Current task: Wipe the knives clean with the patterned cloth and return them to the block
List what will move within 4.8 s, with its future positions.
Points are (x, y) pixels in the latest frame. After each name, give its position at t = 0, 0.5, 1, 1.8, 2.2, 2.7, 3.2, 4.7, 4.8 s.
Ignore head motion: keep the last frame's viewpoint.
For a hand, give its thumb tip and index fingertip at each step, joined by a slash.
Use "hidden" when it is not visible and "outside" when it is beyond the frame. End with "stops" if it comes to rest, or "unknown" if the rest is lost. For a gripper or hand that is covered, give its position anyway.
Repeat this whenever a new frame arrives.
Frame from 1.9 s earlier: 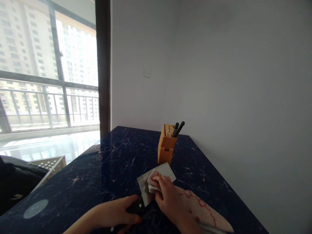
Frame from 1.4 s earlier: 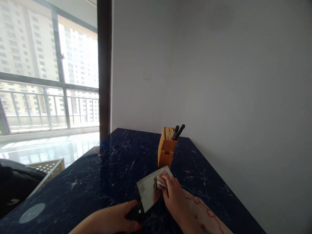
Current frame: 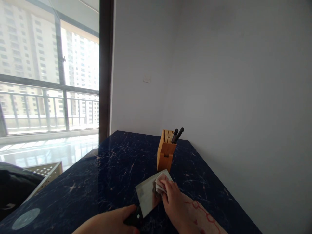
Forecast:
white cloth with red pattern: (196, 209) (196, 210) (199, 214) (201, 216) (194, 217) (195, 212) (198, 203) (192, 202) (196, 203)
left hand: (136, 233)/(137, 221) (134, 233)/(137, 223) outside/(135, 226) outside/(135, 225) outside/(136, 223) outside/(136, 223) outside/(139, 220) (136, 233)/(137, 225) outside/(137, 223)
right hand: (167, 193)/(159, 182) (167, 194)/(159, 183) (167, 194)/(159, 183) (166, 196)/(159, 185) (158, 210)/(151, 198) (162, 200)/(155, 186) (172, 189)/(167, 173) (170, 191)/(162, 173) (174, 190)/(166, 172)

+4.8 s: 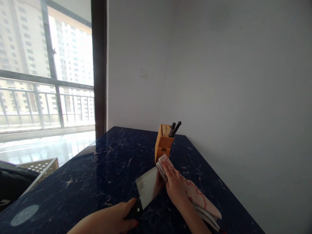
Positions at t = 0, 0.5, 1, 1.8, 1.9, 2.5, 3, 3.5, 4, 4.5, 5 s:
steel cleaver with black handle: (145, 193) (144, 192) (141, 196) (139, 201) (140, 197) (143, 187) (141, 187) (141, 186) (140, 188) stops
white cloth with red pattern: (192, 192) (199, 203) (180, 201) (177, 205) (179, 202) (180, 215) (181, 215) (182, 214) (182, 214) (187, 214) (185, 214)
left hand: (135, 222)/(136, 212) (135, 225)/(133, 217) (132, 224)/(135, 215) (133, 226)/(138, 211) (134, 224)/(136, 214) (132, 225)/(139, 211) stops
right hand: (171, 181)/(163, 165) (173, 187)/(165, 176) (149, 196)/(143, 179) (142, 195)/(137, 180) (145, 191)/(141, 176) (147, 199)/(141, 193) (151, 200)/(144, 199) (150, 201)/(144, 199) (152, 202)/(145, 202) (152, 203)/(147, 206) (152, 201)/(146, 201)

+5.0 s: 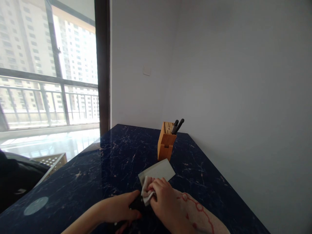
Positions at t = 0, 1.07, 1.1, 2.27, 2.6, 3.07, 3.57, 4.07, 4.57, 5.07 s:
steel cleaver with black handle: (144, 183) (144, 182) (144, 182) (143, 183) (144, 183) (144, 183) (146, 191) (148, 187) (151, 189) (143, 171)
white cloth with red pattern: (188, 206) (188, 204) (188, 204) (189, 205) (189, 205) (188, 204) (185, 198) (202, 199) (213, 202) (210, 202)
left hand: (136, 215)/(139, 206) (136, 216)/(139, 206) (136, 216)/(139, 206) (137, 218)/(139, 207) (137, 216)/(139, 204) (137, 217)/(139, 206) (137, 217)/(141, 206) (139, 216)/(139, 209) (137, 219)/(140, 210) (131, 195)/(136, 190)
right hand: (156, 194)/(150, 193) (155, 193)/(150, 193) (155, 193)/(150, 194) (155, 197)/(149, 196) (155, 196)/(150, 197) (155, 196)/(150, 196) (154, 185)/(147, 175) (174, 177)/(167, 166) (185, 174)/(180, 166) (186, 168)/(189, 158)

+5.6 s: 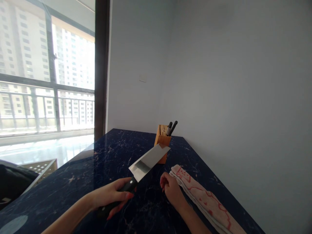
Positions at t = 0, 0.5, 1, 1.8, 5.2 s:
steel cleaver with black handle: (140, 169) (141, 191) (140, 167) (133, 167) (129, 177)
white cloth with red pattern: (202, 198) (202, 198) (202, 198) (202, 198) (182, 183)
left hand: (133, 194)/(134, 190) (123, 206)/(128, 214) (112, 188)/(123, 197) (140, 190)/(145, 189) (138, 179)/(135, 196)
right hand: (168, 187)/(162, 184) (163, 196)/(153, 189) (156, 198)/(145, 198) (142, 192)/(134, 187) (161, 183)/(157, 179)

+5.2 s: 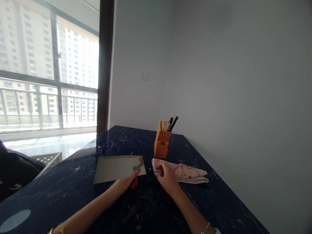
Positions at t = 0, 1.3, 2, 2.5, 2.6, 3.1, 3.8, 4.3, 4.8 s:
steel cleaver with black handle: (132, 167) (141, 157) (139, 158) (139, 163) (137, 162) (132, 160) (141, 165) stops
white cloth with red pattern: (182, 172) (194, 170) (194, 170) (194, 170) (194, 170) (194, 170) (183, 171) stops
left hand: (140, 169)/(137, 184) (139, 166)/(140, 174) (132, 163)/(135, 158) (134, 168)/(134, 162) (134, 168)/(133, 161) (130, 164)/(128, 157) (142, 173)/(143, 167) (141, 174)/(141, 167) (140, 174)/(139, 165)
right hand: (162, 174)/(158, 170) (159, 165)/(157, 165) (161, 165)/(156, 166) (166, 162)/(162, 161) (170, 161)/(166, 157) (170, 172)/(168, 167) (161, 168)/(157, 162) (160, 177)/(154, 169) (160, 172)/(156, 163)

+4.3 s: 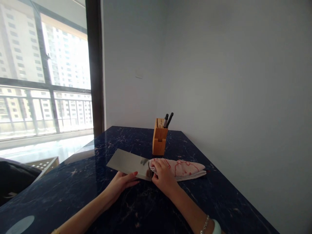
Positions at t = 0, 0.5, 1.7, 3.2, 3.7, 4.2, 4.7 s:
steel cleaver with black handle: (137, 166) (137, 165) (136, 163) (151, 148) (167, 104) (168, 101) (165, 104)
white cloth with red pattern: (179, 169) (180, 168) (190, 168) (163, 171) stops
left hand: (138, 172)/(138, 165) (138, 173)/(136, 164) (137, 173)/(134, 163) (134, 168)/(140, 166) (131, 164)/(139, 165) stops
right hand: (158, 174)/(151, 167) (158, 169)/(153, 161) (168, 166)/(166, 162) (177, 130)/(172, 133) (178, 81)/(176, 86) (176, 77)/(176, 83) (172, 78)/(172, 86)

